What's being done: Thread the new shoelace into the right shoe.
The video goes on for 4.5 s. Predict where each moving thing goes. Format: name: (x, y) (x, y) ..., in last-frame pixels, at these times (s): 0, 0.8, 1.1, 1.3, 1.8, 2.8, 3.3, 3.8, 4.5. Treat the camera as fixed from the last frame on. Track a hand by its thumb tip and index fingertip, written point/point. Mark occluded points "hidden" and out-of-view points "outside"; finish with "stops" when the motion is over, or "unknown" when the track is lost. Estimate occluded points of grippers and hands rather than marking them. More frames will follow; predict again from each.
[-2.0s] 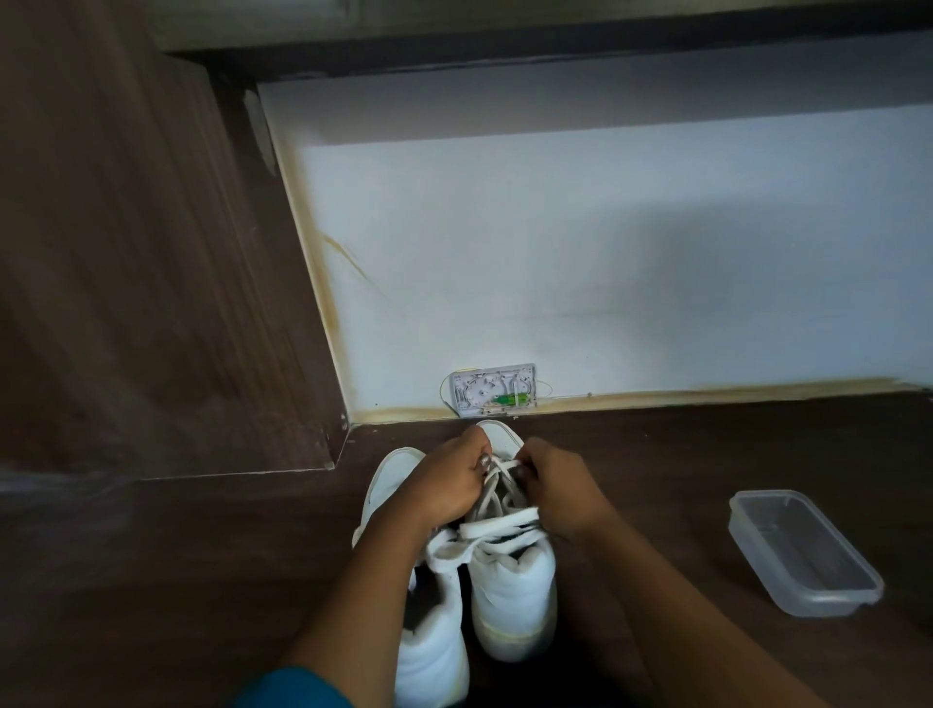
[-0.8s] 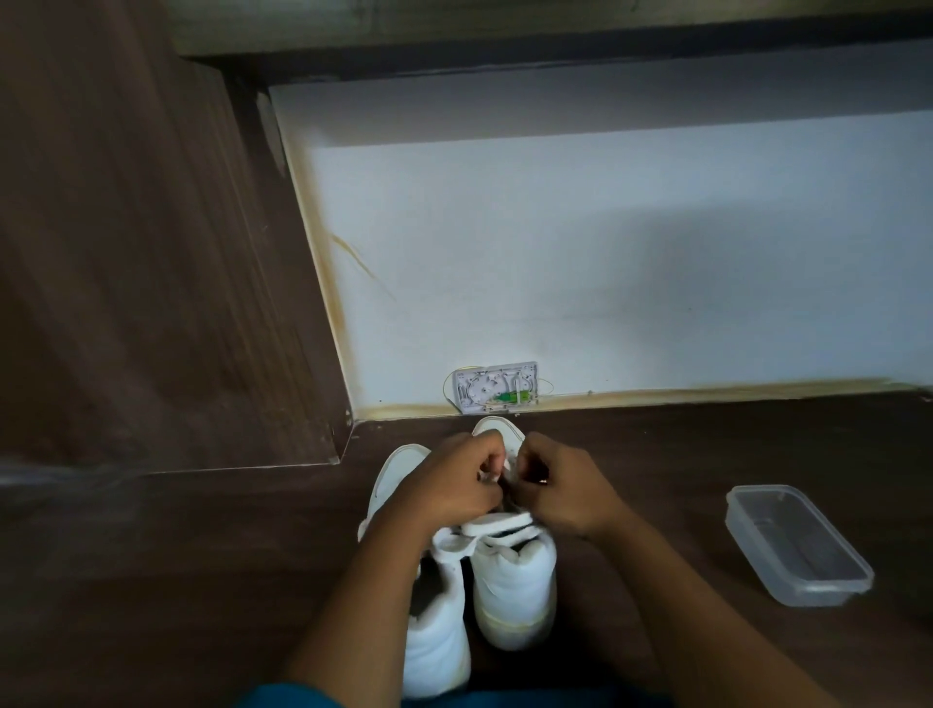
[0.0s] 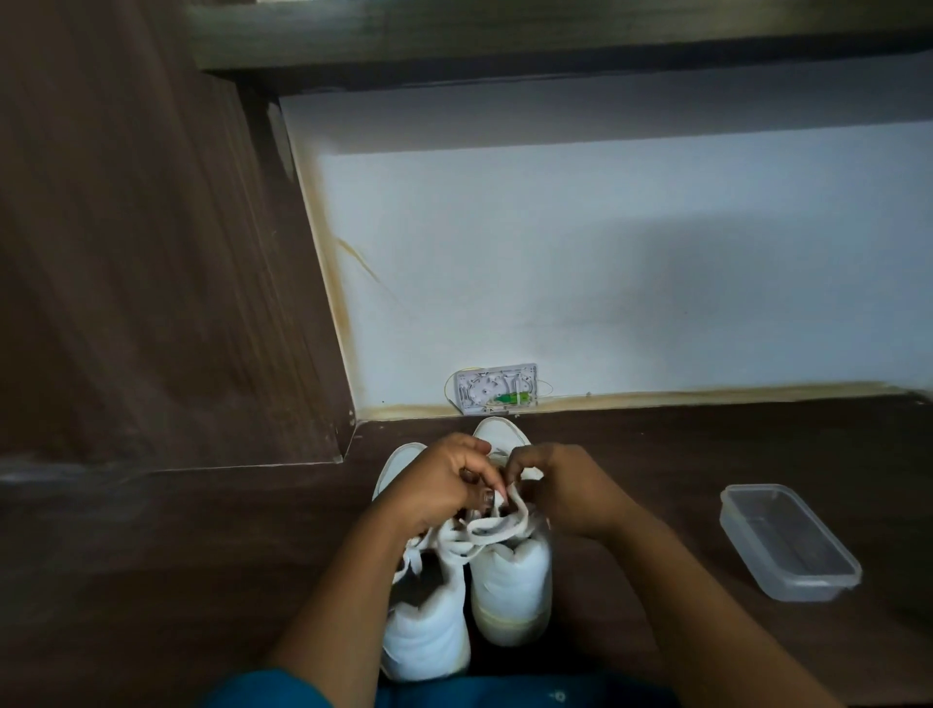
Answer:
white flat shoelace: (503, 521) (509, 503) (499, 463) (501, 446) (530, 337) (586, 163) (568, 194) (561, 421) (509, 473)
left hand: (479, 504)/(509, 490) (488, 469)/(500, 470) (487, 441)/(507, 448) (492, 425)/(509, 419) (491, 229)/(522, 214) outside outside (527, 291)/(547, 288) (491, 404)/(495, 393)
right hand: (520, 489)/(505, 495) (517, 461)/(518, 464) (505, 434)/(500, 432) (512, 416)/(513, 410) (568, 240)/(533, 236) outside outside (537, 281)/(534, 277) (502, 405)/(497, 396)

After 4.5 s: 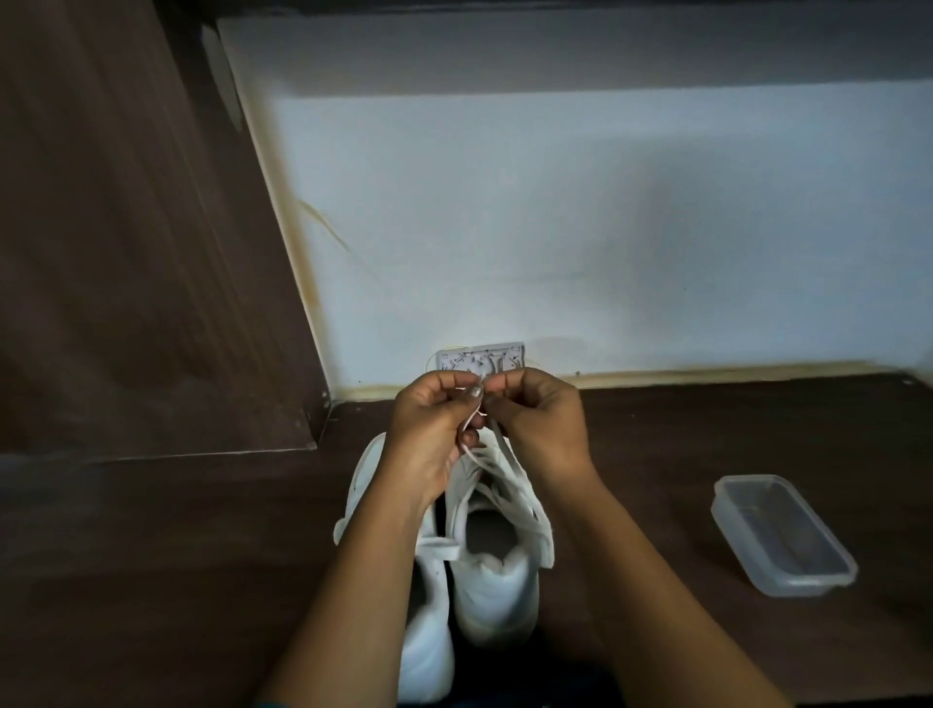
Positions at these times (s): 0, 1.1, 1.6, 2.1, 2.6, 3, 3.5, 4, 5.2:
white flat shoelace: (496, 474) (546, 343) (492, 212) (502, 238) (484, 499) (478, 507) (477, 501) (480, 496) (495, 457)
left hand: (476, 396)/(480, 386) (499, 74)/(520, 23) outside outside (493, 400)/(503, 384) (488, 401)/(479, 396) (484, 409)/(495, 390) (467, 398)/(467, 400) (388, 444)/(379, 437)
right hand: (488, 398)/(484, 390) (514, 42)/outside outside outside (502, 393)/(498, 399) (490, 388)/(492, 398) (492, 425)/(481, 418) (493, 425)/(476, 405) (530, 452)/(529, 436)

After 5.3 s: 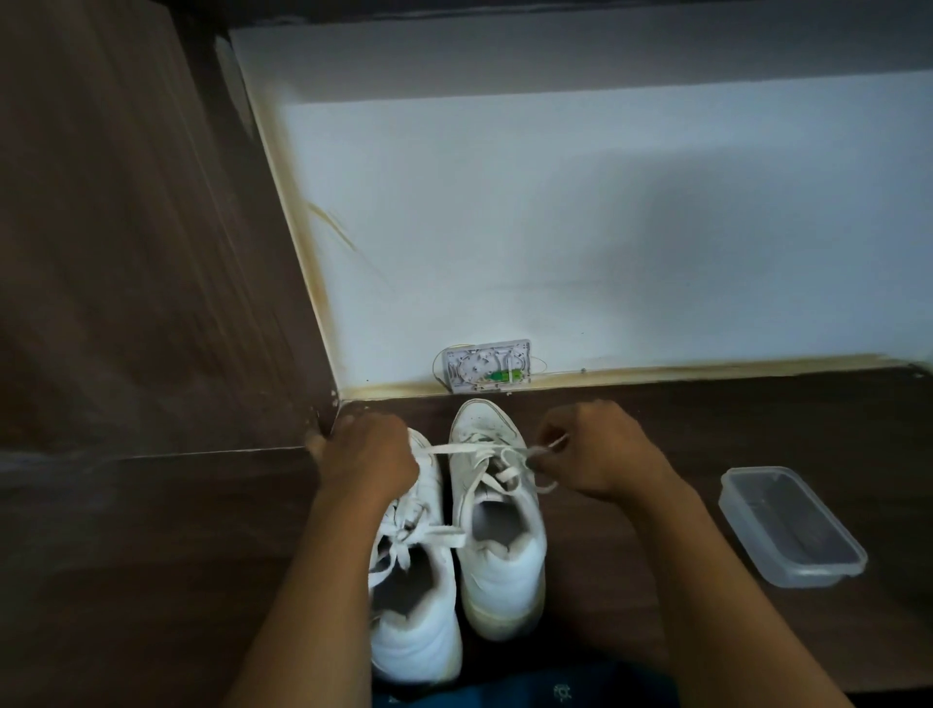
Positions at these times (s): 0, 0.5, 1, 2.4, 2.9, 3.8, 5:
left hand: (396, 452)/(404, 439) (410, 431)/(427, 435) (458, 453)/(480, 457) (478, 458)/(474, 454) (468, 436)/(462, 463) (484, 402)/(487, 436) (493, 434)/(490, 415)
right hand: (529, 456)/(534, 442) (568, 459)/(561, 458) (529, 459)/(516, 455) (517, 483)/(506, 461) (534, 470)/(532, 478) (502, 405)/(501, 419) (493, 415)/(492, 429)

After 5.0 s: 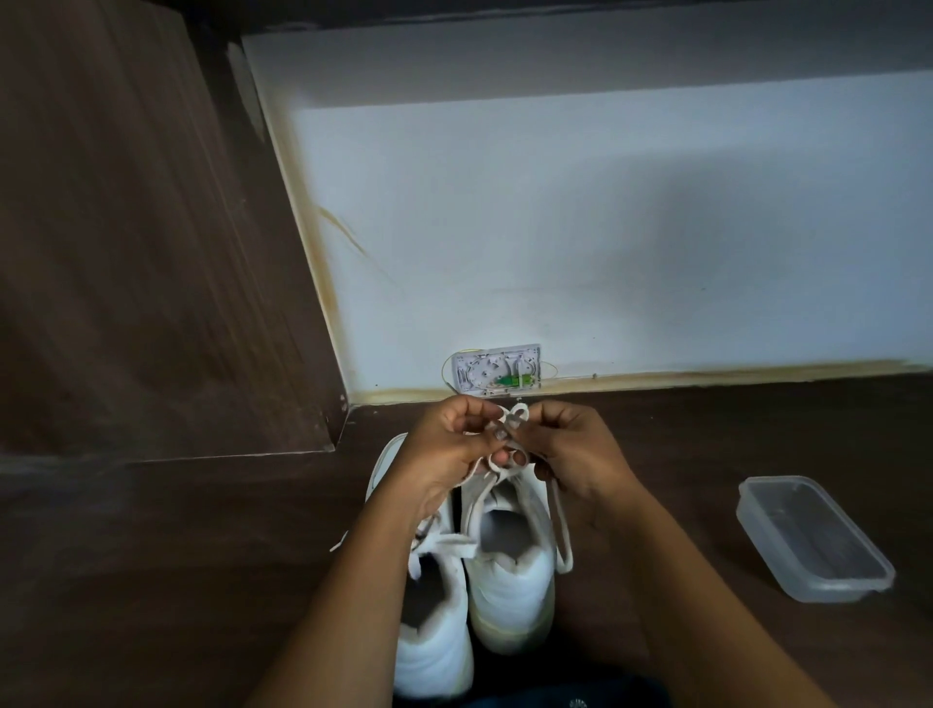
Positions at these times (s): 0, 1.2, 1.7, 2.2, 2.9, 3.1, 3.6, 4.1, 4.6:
white flat shoelace: (506, 464) (504, 465) (504, 454) (505, 458) (505, 462) (504, 463) (512, 464) (525, 475) (524, 465)
left hand: (505, 441)/(502, 422) (482, 442)/(493, 422) (446, 439)/(472, 427) (430, 449)/(451, 423) (473, 465)/(492, 457) (475, 469)/(483, 448) (504, 451)/(518, 458) (506, 469)/(516, 464) (512, 469)/(512, 467)
right hand: (506, 423)/(504, 436) (509, 447)/(512, 445) (536, 449)/(527, 455) (540, 454)/(529, 466) (537, 441)/(537, 447) (541, 446)/(535, 456) (534, 440)/(539, 449) (550, 458)/(555, 491) (575, 372)/(586, 411)

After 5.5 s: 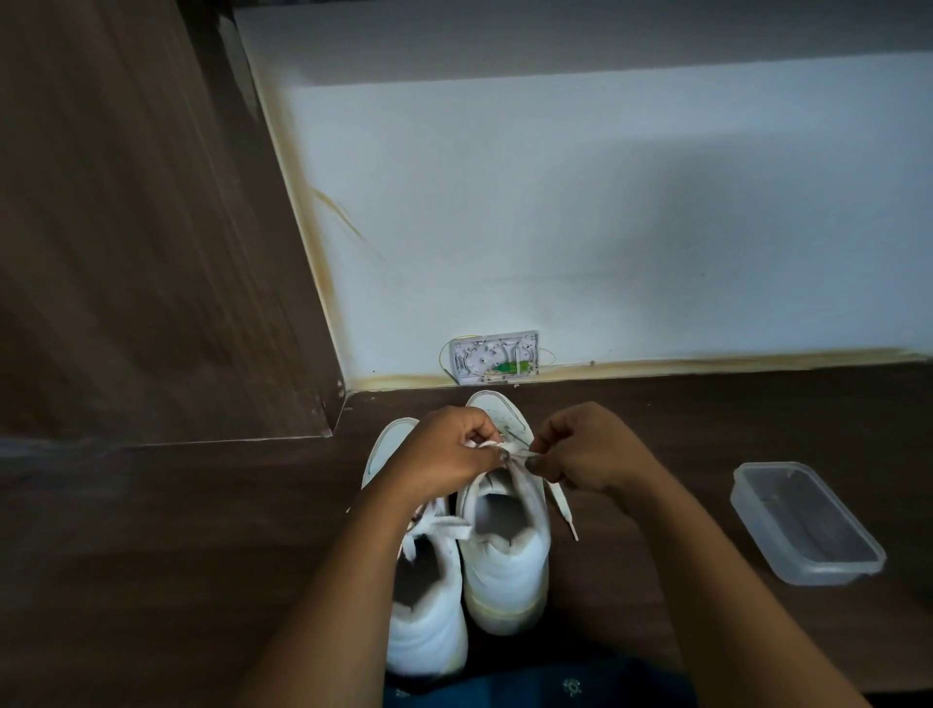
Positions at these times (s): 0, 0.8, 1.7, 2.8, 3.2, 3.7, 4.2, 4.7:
white flat shoelace: (515, 453) (518, 454) (518, 465) (511, 459) (511, 463) (510, 463) (514, 476) (498, 466)
right hand: (528, 470)/(531, 464) (528, 419)/(518, 427) (536, 430)/(521, 428) (529, 446)/(501, 447) (520, 449)/(513, 442) (524, 458)/(505, 437) (506, 459)/(508, 451) (502, 470)/(494, 467)

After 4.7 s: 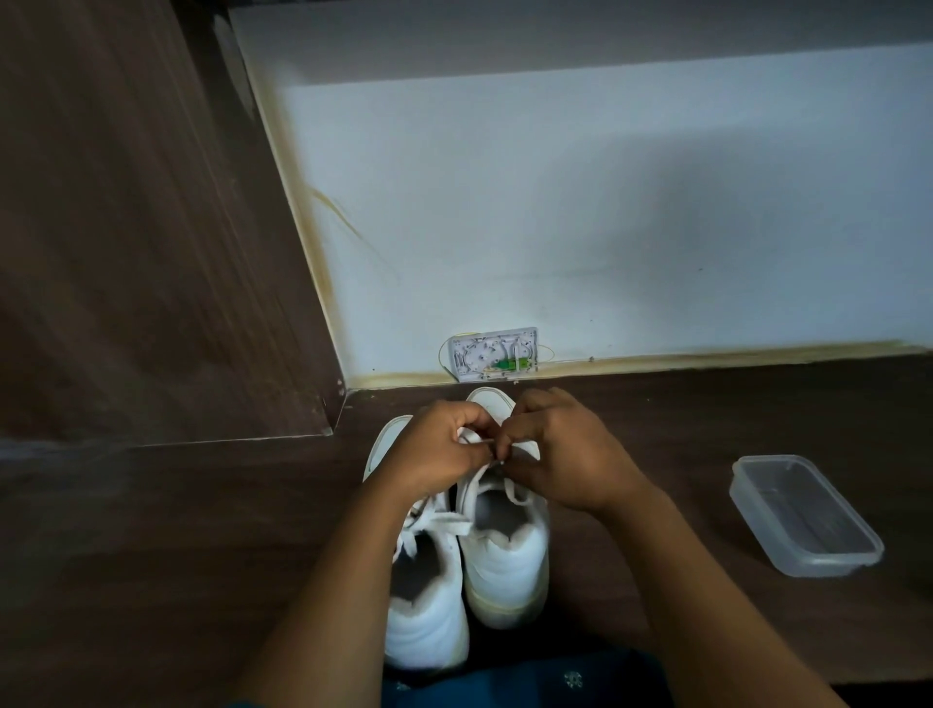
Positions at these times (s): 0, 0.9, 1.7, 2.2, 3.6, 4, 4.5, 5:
white flat shoelace: (497, 461) (493, 455) (486, 440) (491, 437) (499, 447) (508, 441) stops
left hand: (504, 452)/(517, 439) (496, 454)/(507, 439) (464, 435)/(453, 420) (452, 345)/(459, 368) (462, 424)/(486, 403) (510, 458)/(516, 435) (505, 452)/(492, 447) (508, 449)/(495, 453)
right hand: (501, 466)/(493, 462) (489, 484)/(503, 459) (493, 446)/(488, 443) (506, 450)/(496, 432) (531, 403)/(514, 414) (531, 422)/(514, 411) (521, 430)/(515, 428) (520, 454)/(517, 450)

